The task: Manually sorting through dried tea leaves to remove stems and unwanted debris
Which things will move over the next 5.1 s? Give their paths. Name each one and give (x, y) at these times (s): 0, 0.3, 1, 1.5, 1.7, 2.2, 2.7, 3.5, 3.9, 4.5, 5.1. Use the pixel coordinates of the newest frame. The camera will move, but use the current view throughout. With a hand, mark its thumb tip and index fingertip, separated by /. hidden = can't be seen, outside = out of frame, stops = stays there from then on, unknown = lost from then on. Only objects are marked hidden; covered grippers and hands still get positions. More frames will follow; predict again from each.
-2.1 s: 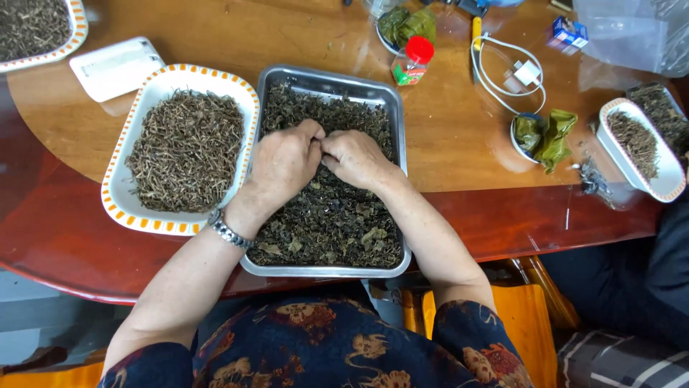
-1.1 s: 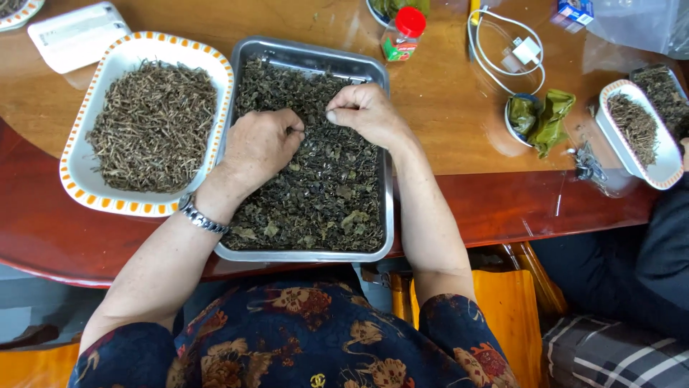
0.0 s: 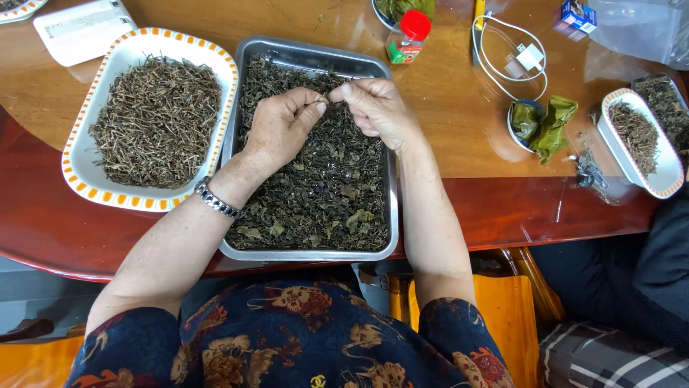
dried tea sprig with thin stem: (324, 100) (326, 114) (325, 115) (323, 114) (324, 111) (326, 103) (309, 84) hidden hidden hidden hidden
left hand: (322, 106)/(328, 108) (323, 118)/(328, 122) (324, 120)/(326, 121) (324, 121)/(325, 121) (321, 116)/(325, 118) (320, 107)/(324, 110) (304, 87)/(316, 92) (243, 63)/(250, 66) (155, 98)/(161, 96) (280, 104)/(279, 118) (325, 127)/(319, 139)
right hand: (342, 86)/(337, 98) (325, 107)/(327, 102) (322, 105)/(328, 105) (324, 103)/(331, 110) (323, 100)/(333, 108) (327, 97)/(336, 109) (354, 56)/(339, 72) (362, 68)/(348, 78) (330, 89)/(336, 102) (360, 78)/(336, 92) (344, 107)/(347, 113)

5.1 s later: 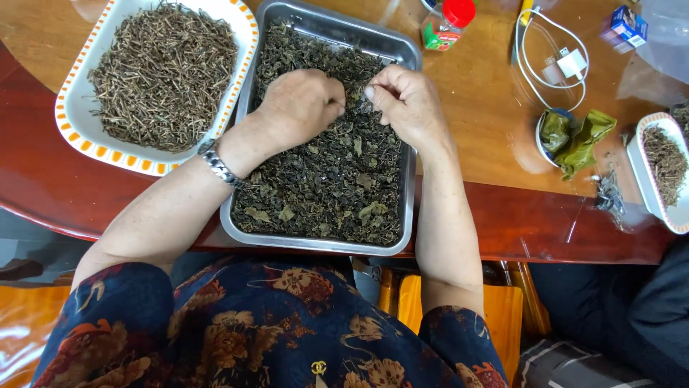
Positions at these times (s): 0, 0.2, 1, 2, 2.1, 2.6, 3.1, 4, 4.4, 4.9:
small dried tea stem: hidden (361, 101) (349, 89) (348, 87) (348, 87) (348, 93) hidden hidden hidden hidden
left hand: (344, 109)/(336, 121) (342, 97)/(343, 104) (332, 79)/(344, 76) (331, 83)/(351, 76) (328, 82)/(352, 77) (347, 89)/(346, 89) (195, 61)/(196, 65) (334, 94)/(347, 112) (286, 50)/(294, 55) (321, 73)/(339, 90)
right hand: (369, 90)/(371, 98) (365, 93)/(364, 96) (352, 91)/(357, 93) (351, 93)/(354, 96) (349, 94)/(353, 98) (347, 95)/(350, 98) (348, 90)/(350, 94) (368, 71)/(355, 85) (398, 58)/(379, 66) (385, 60)/(359, 70)

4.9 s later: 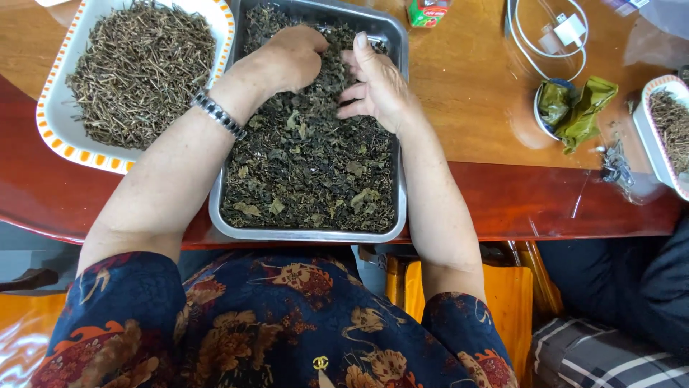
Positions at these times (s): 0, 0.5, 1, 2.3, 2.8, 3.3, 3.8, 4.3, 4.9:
left hand: (302, 60)/(322, 77) (307, 81)/(308, 87) (321, 105)/(313, 112) (314, 91)/(318, 83) (313, 92)/(317, 84) (335, 93)/(329, 83) (323, 72)/(315, 81) (319, 67)/(328, 60) (327, 64)/(320, 67)
right hand: (364, 40)/(343, 54) (386, 31)/(352, 69) (349, 73)/(347, 73) (344, 98)/(343, 96) (338, 103)/(339, 99) (329, 93)/(333, 96) (332, 100)/(333, 103) (338, 73)/(337, 78) (334, 104)/(336, 97)

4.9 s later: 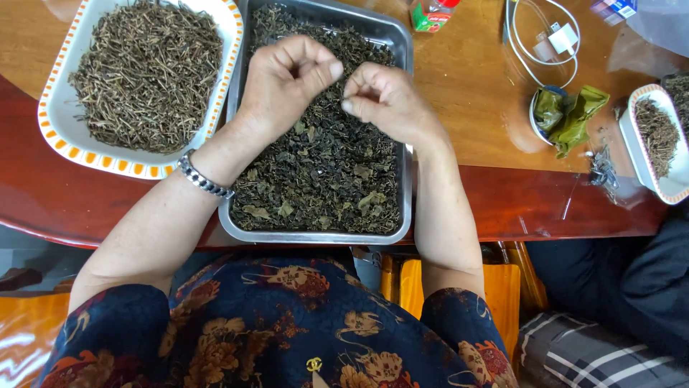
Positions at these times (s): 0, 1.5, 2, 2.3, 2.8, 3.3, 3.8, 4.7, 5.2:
small bunch of brown tea stems: hidden hidden (343, 80) (342, 87) (337, 84) hidden hidden (321, 73) (346, 78)
left hand: (342, 68)/(334, 71) (321, 55)/(324, 44) (346, 86)/(342, 75) (349, 91)/(340, 90) (339, 80)/(333, 88) (316, 48)/(307, 37) (325, 55)/(331, 49) (323, 55)/(319, 50) (348, 83)/(351, 95)
right hand: (344, 107)/(347, 100) (357, 94)/(356, 92) (344, 87)/(348, 89) (338, 94)/(344, 97) (346, 99)/(344, 98) (359, 90)/(359, 92) (359, 77)/(357, 80) (351, 71)/(350, 71) (349, 62)/(347, 60)

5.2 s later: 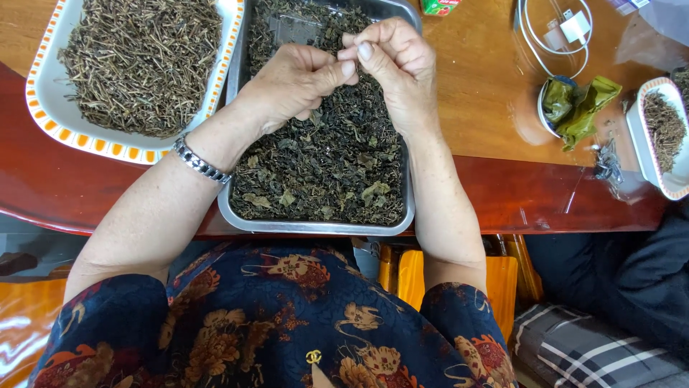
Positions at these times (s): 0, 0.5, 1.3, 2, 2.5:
small bunch of brown tea stems: (353, 61) (335, 63) hidden hidden (295, 58)
left hand: (355, 67)/(357, 80) (336, 61)/(333, 64) (339, 40)/(333, 54) (341, 47)/(329, 59) (307, 28)/(312, 35)
right hand: (358, 44)/(355, 42) (363, 49)/(365, 42) (346, 97)/(352, 98) (341, 102)/(345, 94) (334, 110)/(339, 111)

